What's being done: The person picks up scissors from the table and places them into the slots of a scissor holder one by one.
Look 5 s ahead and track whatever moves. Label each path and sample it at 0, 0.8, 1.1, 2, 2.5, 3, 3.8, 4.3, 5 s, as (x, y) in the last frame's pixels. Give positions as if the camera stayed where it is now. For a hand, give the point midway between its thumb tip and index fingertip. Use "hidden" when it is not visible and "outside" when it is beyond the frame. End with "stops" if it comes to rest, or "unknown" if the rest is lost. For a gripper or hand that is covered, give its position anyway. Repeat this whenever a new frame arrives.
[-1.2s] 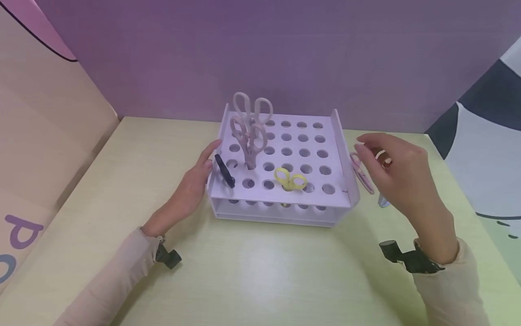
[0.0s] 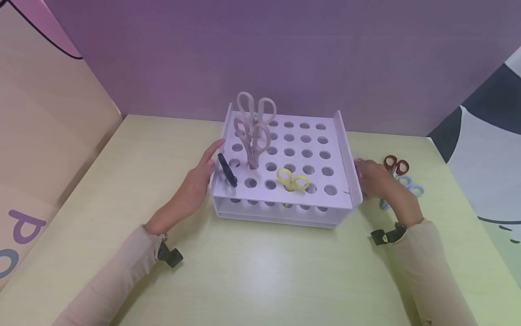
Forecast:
small pink scissors: (357, 163) (360, 187) (362, 196) (366, 153) (368, 149) (376, 140) (376, 133) (368, 133) hidden
right hand: (358, 166) (365, 177) (362, 171) (379, 148) (382, 146) (392, 139) (397, 138) (390, 139) unknown

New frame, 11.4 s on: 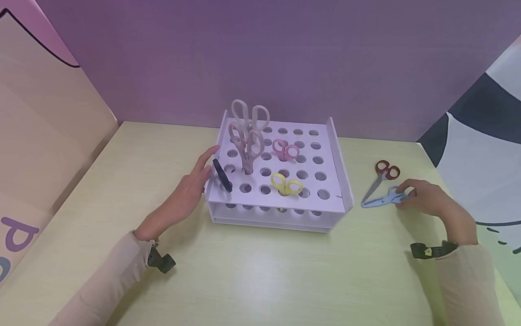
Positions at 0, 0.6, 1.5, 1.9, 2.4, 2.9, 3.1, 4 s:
light blue scissors: (389, 198) (391, 193) (389, 193) (389, 183) (391, 173) (390, 169) (390, 168) (389, 146)
right hand: (402, 197) (403, 188) (401, 179) (405, 172) (408, 164) (409, 160) (408, 159) (413, 142)

